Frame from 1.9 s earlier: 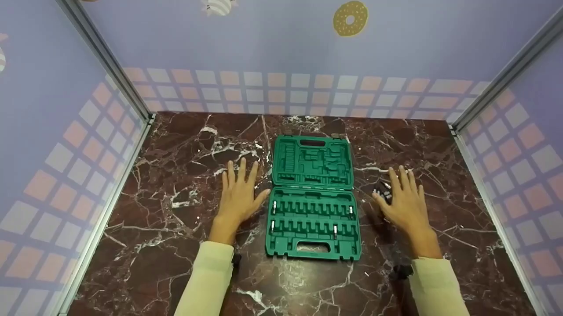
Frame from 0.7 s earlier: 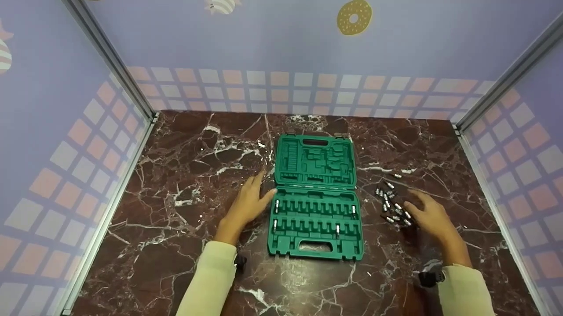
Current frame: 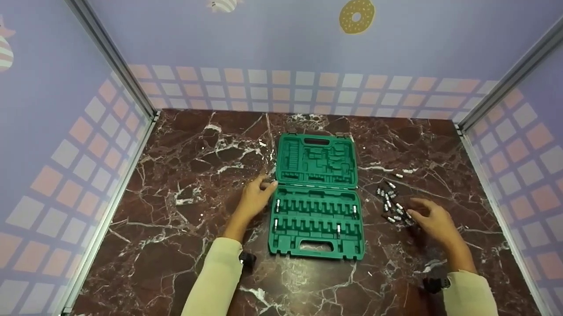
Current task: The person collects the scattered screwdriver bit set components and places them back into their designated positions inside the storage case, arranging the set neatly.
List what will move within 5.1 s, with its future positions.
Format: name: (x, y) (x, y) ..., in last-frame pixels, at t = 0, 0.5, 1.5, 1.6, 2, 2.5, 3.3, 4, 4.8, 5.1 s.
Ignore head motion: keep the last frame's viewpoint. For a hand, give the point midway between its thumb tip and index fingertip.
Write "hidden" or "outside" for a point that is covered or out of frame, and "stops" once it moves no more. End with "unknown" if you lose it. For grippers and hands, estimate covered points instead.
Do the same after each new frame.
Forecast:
chrome screwdriver bit socket: (408, 214) (408, 214) (409, 214) (409, 214) (412, 213) (407, 207) (377, 202) (345, 201) (313, 200) (304, 201)
left hand: (271, 176) (274, 180) (273, 187) stops
right hand: (406, 200) (404, 208) (406, 211) (406, 211) (408, 209) (403, 202) (372, 198) (341, 197) (308, 197) (300, 197)

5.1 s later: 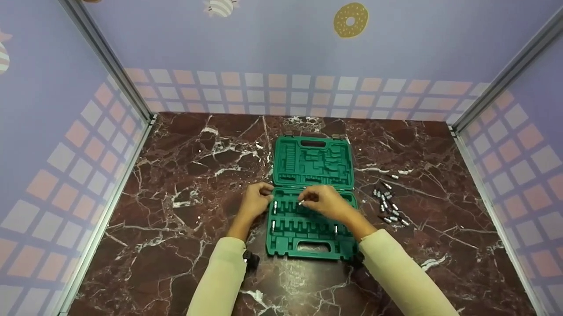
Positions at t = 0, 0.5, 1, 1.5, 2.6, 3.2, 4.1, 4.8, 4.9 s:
chrome screwdriver bit socket: (301, 203) (289, 204) (283, 206) stops
right hand: (297, 199) (285, 200) (280, 201) (277, 201) (276, 197) (276, 195) (281, 194) (307, 190) (313, 188)

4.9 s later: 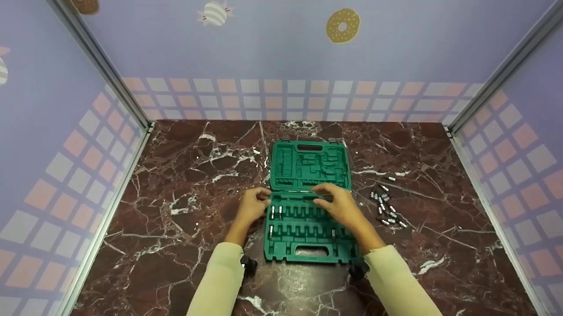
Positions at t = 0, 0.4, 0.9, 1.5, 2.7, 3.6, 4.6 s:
right hand: (309, 192) (327, 188) (353, 190) (388, 193) (396, 212) (398, 221) (395, 214)

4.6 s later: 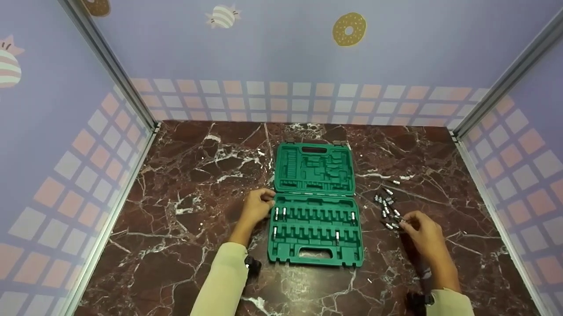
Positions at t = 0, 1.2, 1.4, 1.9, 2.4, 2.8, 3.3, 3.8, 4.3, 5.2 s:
chrome screwdriver bit socket: (403, 222) (359, 210) (352, 208) (335, 204) (314, 205) (304, 206) (296, 209) (291, 211) stops
right hand: (399, 218) (354, 207) (347, 205) (329, 201) (309, 202) (299, 204) (290, 206) stops

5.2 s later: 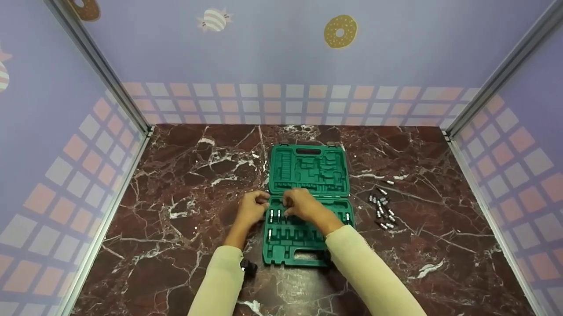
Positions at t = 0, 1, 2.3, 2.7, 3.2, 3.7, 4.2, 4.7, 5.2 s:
right hand: (281, 207) (281, 206) (306, 195) (326, 190) (360, 184) (379, 181) (386, 176) stops

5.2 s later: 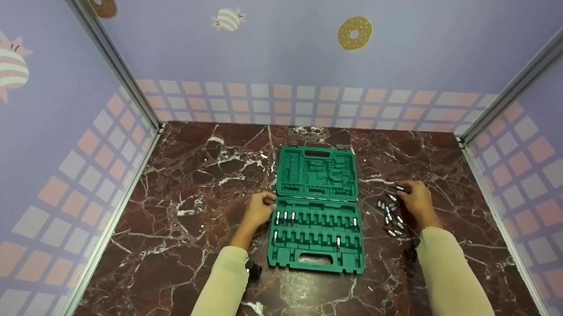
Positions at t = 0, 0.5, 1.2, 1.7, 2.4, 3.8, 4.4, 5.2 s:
chrome screwdriver bit socket: (400, 188) (400, 189) (404, 188) (403, 191) (383, 190) (313, 213) (301, 217) (300, 217)
right hand: (395, 184) (396, 185) (399, 184) (399, 186) (378, 185) (309, 207) (298, 211) (296, 210)

